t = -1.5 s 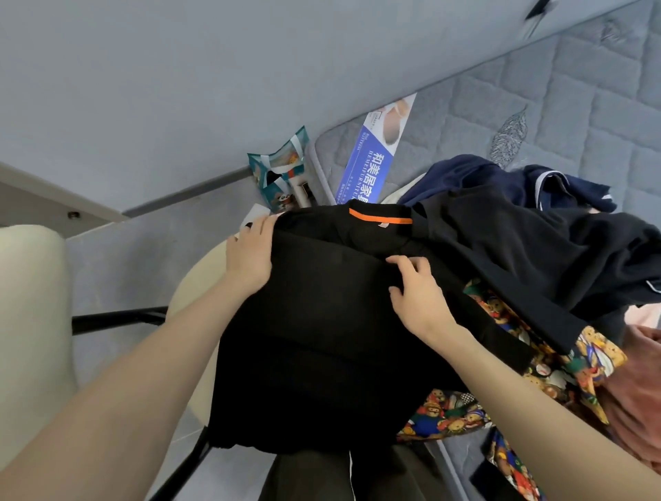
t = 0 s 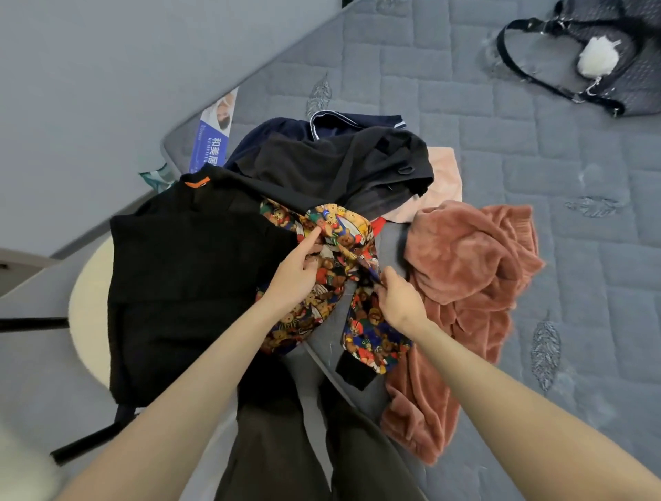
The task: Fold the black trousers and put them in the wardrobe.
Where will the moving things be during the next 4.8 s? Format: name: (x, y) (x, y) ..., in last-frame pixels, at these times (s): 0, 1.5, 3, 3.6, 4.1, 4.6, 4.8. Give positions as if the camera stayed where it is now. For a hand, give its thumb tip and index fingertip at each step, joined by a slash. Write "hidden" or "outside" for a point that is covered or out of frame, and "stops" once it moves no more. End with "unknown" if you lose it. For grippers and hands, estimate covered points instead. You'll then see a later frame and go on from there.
black sweatshirt with colorful bear-print sleeve: (222, 284) (169, 268) (203, 264) (213, 265) (180, 278) (116, 375) (101, 445)
left hand: (316, 259)/(317, 224) (49, 243)/(61, 252) (135, 255)/(131, 234) (178, 241)/(165, 210) (125, 246)/(108, 255) outside outside
right hand: (379, 284)/(385, 285) (166, 203)/(182, 203) (233, 229)/(222, 198) (259, 214)/(258, 189) (227, 209)/(215, 202) (174, 277)/(166, 265) (189, 337)/(179, 315)

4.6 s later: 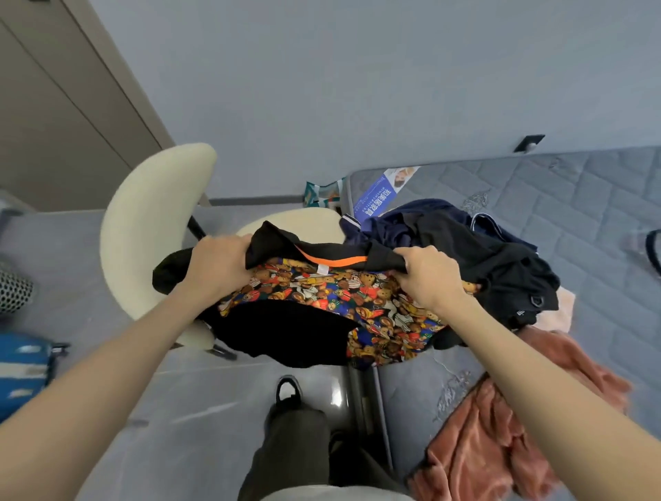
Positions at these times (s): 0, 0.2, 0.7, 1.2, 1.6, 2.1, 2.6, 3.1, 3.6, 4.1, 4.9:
black sweatshirt with colorful bear-print sleeve: (320, 300) (319, 332) outside outside outside outside outside outside outside outside outside
left hand: (248, 265)/(246, 257) (245, 297)/(239, 287) (156, 483)/(169, 476) outside outside outside outside outside outside outside outside
right hand: (392, 264)/(387, 254) (410, 303)/(404, 287) outside outside outside unknown

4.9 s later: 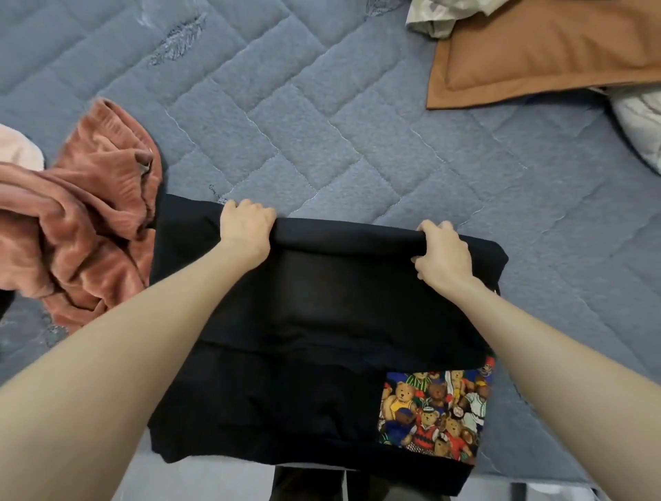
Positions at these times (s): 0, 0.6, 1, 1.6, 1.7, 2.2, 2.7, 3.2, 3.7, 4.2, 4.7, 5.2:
black sweatshirt with colorful bear-print sleeve: (325, 341) (368, 275) (363, 305) (359, 295) (359, 296) (360, 296) (357, 328) (375, 341) (382, 357) (399, 115) (354, 389) (337, 414)
left hand: (256, 229)/(266, 218) (254, 265)/(296, 207) (293, 365)/(289, 330) (311, 275)/(293, 241) (302, 266)/(274, 234) (349, 255)/(336, 228) (315, 312)/(295, 310) (353, 308)/(340, 307) (354, 292)/(355, 278) (256, 140)/(267, 85) (304, 404)/(305, 417) (259, 343)/(280, 344)
right hand: (419, 257)/(419, 234) (496, 263)/(498, 235) (459, 370)/(450, 355) (405, 291)/(422, 257) (411, 289)/(430, 256) (424, 370)/(384, 322) (458, 303)/(419, 274) (407, 336)/(432, 342) (446, 324)/(428, 301) (555, 123)/(561, 15) (392, 412)/(394, 400) (372, 465)/(361, 417)

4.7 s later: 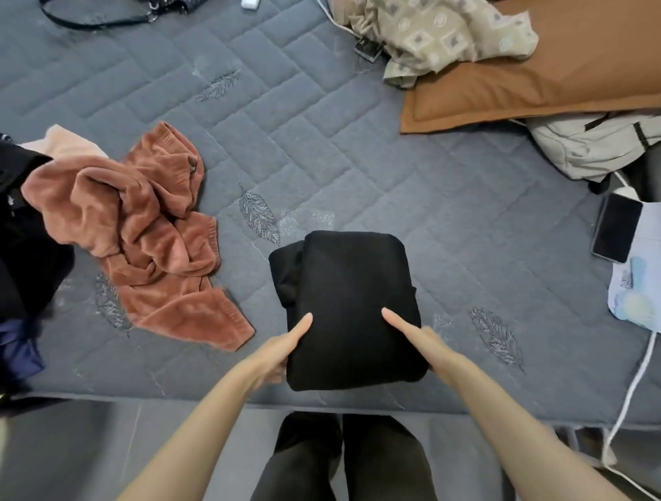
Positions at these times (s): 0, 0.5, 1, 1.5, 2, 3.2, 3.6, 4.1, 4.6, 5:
black sweatshirt with colorful bear-print sleeve: (351, 310) (339, 334) (326, 316) (350, 319) (347, 325) (347, 326) (358, 391) outside hidden hidden
left hand: (316, 314)/(314, 341) (279, 287)/(294, 292) (266, 289)/(288, 294) (311, 287)/(292, 266) (332, 298)/(332, 274) (310, 304)/(294, 280) (300, 388)/(277, 368) outside unknown
right hand: (379, 314)/(381, 324) (366, 359)/(357, 332) (323, 276)/(336, 264) (365, 288)/(374, 286) (359, 290)/(357, 265) (356, 313)/(383, 279) (362, 364)/(373, 311) outside unknown

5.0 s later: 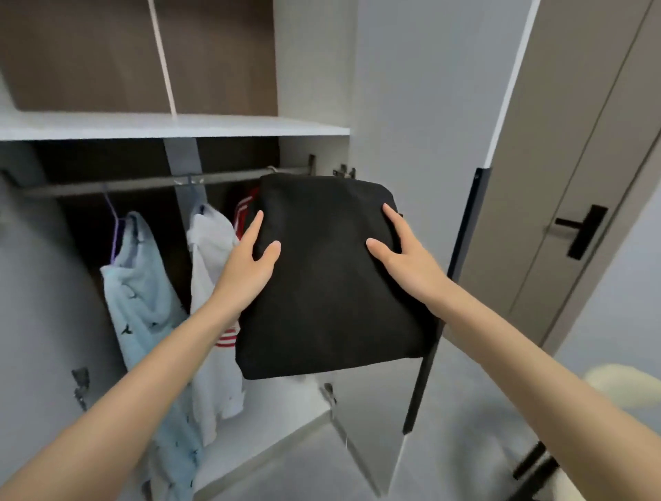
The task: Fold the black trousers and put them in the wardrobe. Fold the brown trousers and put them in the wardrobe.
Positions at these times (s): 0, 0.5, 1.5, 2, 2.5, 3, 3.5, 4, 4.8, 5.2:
black sweatshirt with colorful bear-print sleeve: (328, 277) (292, 121) (274, 106) (282, 105) (280, 91) (284, 88) (284, 88) (284, 88) hidden hidden
left hand: (278, 238)/(262, 206) (237, 71)/(213, 45) (248, 90)/(236, 86) (258, 93)/(249, 89) (264, 73)/(256, 63) (295, 118)/(293, 104) (307, 158)/(308, 138) (427, 275)/(434, 246) outside outside
right hand: (372, 233)/(385, 199) (318, 72)/(325, 41) (270, 71)/(272, 82) (286, 82)/(281, 85) (305, 81)/(295, 70) (338, 125)/(328, 119) (354, 165)/(342, 159) (516, 308)/(494, 291) unknown

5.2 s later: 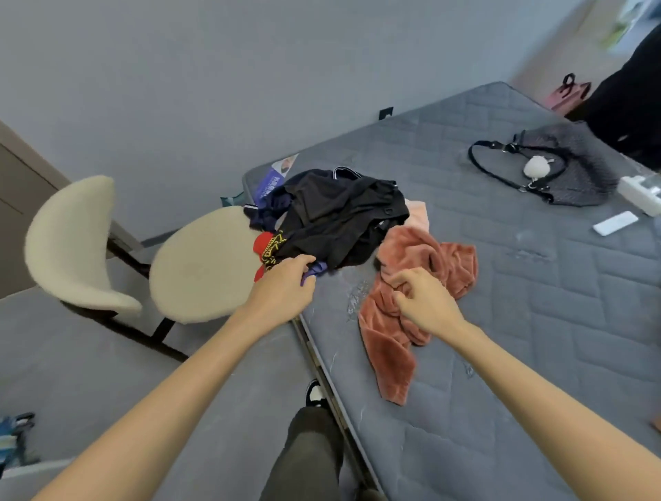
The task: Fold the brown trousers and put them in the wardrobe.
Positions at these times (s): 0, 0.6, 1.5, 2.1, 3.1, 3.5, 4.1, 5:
reddish-brown fleece trousers: (413, 289) (413, 289) (411, 286) (412, 301) (403, 305) (383, 304) (217, 408) hidden
left hand: (311, 273)/(314, 252) (404, 256)/(415, 235) (382, 295)/(379, 296) (409, 311)/(445, 309) (384, 325)/(401, 315) (322, 314)/(332, 300) (51, 425)/(49, 400) unknown
right hand: (396, 293)/(386, 284) (438, 301)/(446, 300) (446, 298)/(449, 297) (423, 365)/(414, 348) (449, 305)/(446, 314) (415, 292)/(418, 287) (200, 296)/(214, 287) unknown

